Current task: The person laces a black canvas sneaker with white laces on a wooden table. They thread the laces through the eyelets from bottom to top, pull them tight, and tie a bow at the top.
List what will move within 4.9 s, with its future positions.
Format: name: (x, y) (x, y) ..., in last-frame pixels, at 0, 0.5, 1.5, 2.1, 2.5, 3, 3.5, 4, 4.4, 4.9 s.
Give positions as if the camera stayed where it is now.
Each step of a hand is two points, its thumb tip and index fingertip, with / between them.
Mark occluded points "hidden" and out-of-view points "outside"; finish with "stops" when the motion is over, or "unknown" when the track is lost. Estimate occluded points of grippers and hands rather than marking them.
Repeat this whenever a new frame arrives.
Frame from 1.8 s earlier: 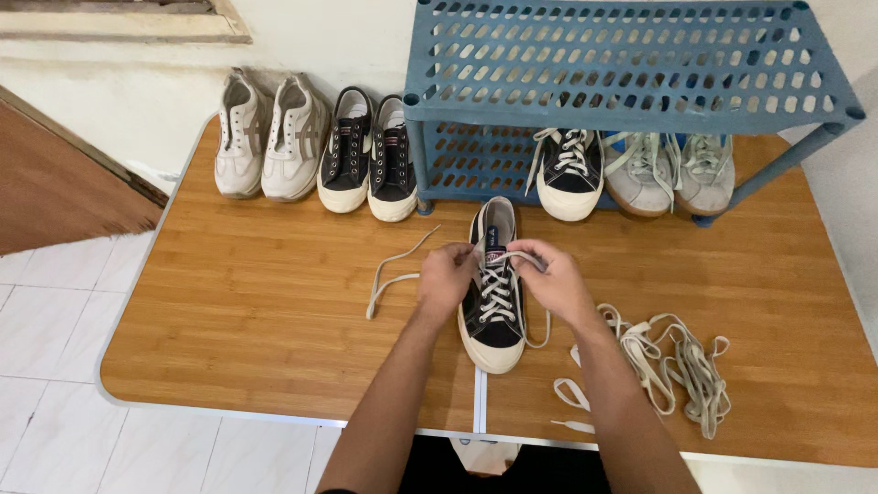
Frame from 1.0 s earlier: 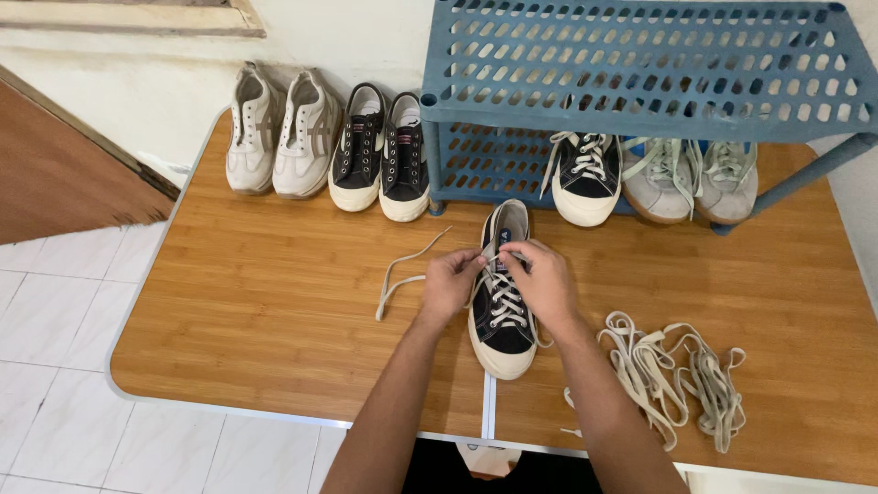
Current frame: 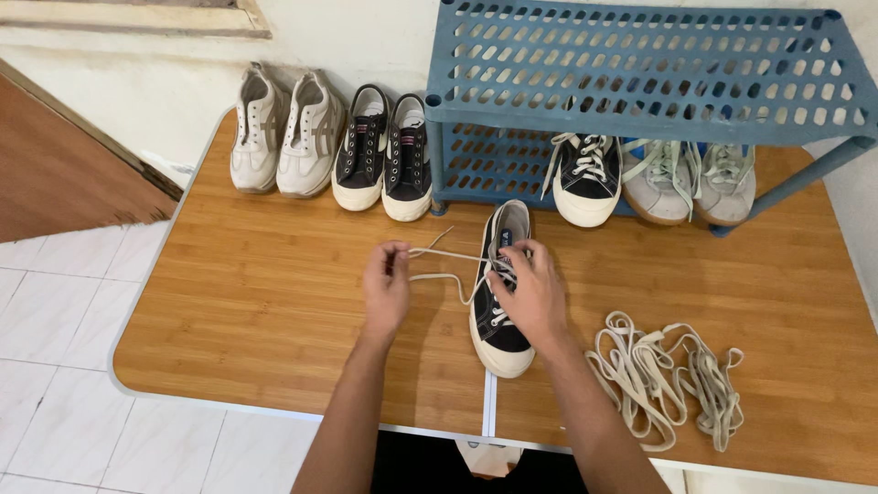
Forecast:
white shoelace: (480, 274) (481, 277) (482, 275) (478, 275) (467, 278) (475, 270) (500, 270) (498, 278) (503, 273) (506, 285)
left hand: (404, 253)/(405, 247) (415, 259)/(388, 245) (416, 264)/(423, 248) (468, 307)/(466, 281) (406, 293)/(398, 281) (482, 295)/(490, 275) (445, 299)/(442, 279) (393, 286)/(395, 274) (491, 278)/(496, 275) (497, 261)/(495, 260)
right hand: (491, 275)/(505, 252) (491, 281)/(515, 255) (491, 285)/(515, 256) (500, 281)/(514, 257) (505, 273)/(513, 258) (496, 245)/(466, 262) (573, 237)/(562, 238) (582, 249)/(567, 249) (482, 288)/(474, 299) (517, 259)/(527, 264)

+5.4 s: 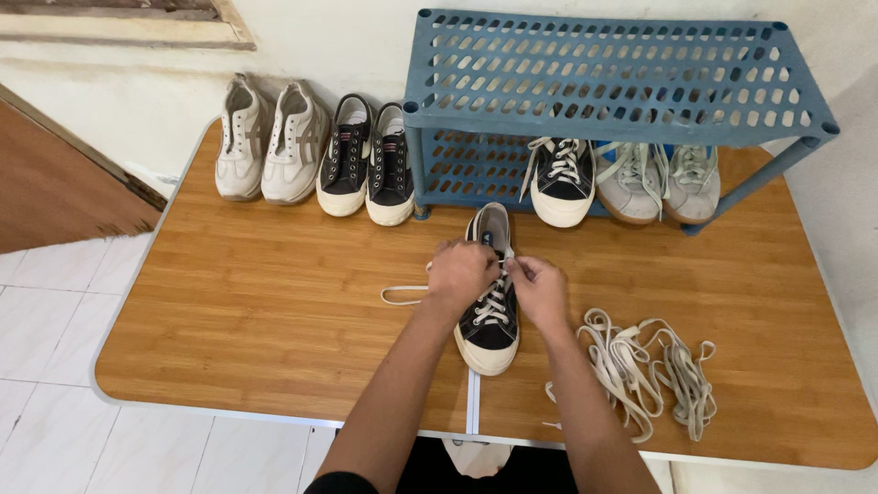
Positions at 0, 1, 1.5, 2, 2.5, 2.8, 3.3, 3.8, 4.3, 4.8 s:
left hand: (493, 268)/(486, 268) (493, 264)/(493, 260) (501, 264)/(498, 247) (495, 282)/(482, 260) (490, 281)/(479, 259) (468, 269)/(470, 240) (464, 262)/(465, 250) (455, 261)/(456, 254) (463, 262)/(463, 258) (454, 258)/(452, 248)
right hand: (510, 262)/(511, 262) (514, 263)/(514, 261) (531, 264)/(528, 266) (562, 265)/(579, 245) (566, 261)/(569, 257) (554, 261)/(566, 240) (538, 260)/(539, 254) (593, 264)/(602, 252) (515, 264)/(516, 256) (563, 264)/(570, 257)

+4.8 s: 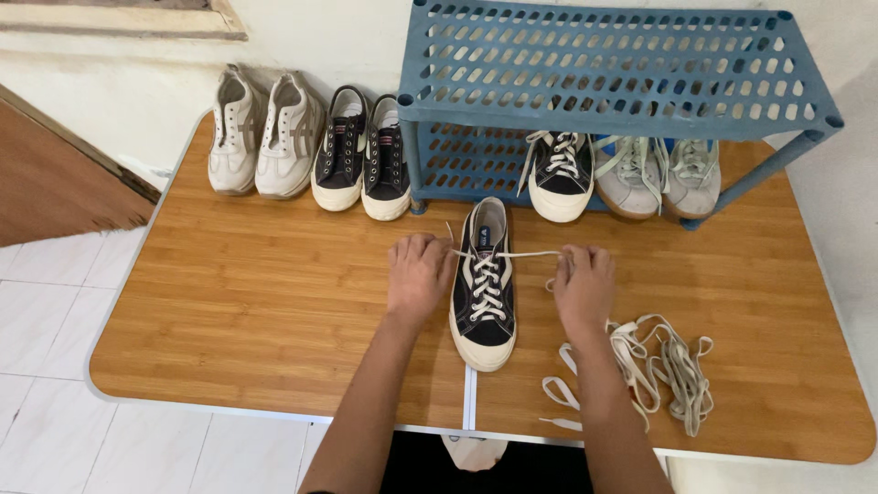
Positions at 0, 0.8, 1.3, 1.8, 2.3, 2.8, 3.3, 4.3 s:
left hand: (451, 253)/(450, 243) (441, 231)/(450, 236) (413, 226)/(416, 217) (508, 242)/(510, 245) (494, 261)/(483, 257) (483, 259)/(489, 227) (465, 246)/(482, 259) (377, 277)/(382, 242)
right hand: (561, 259)/(568, 251) (507, 249)/(508, 257) (574, 234)/(567, 233) (508, 226)/(497, 195) (487, 243)/(495, 229) (496, 248)/(496, 260) (516, 244)/(516, 250) (561, 245)/(579, 233)

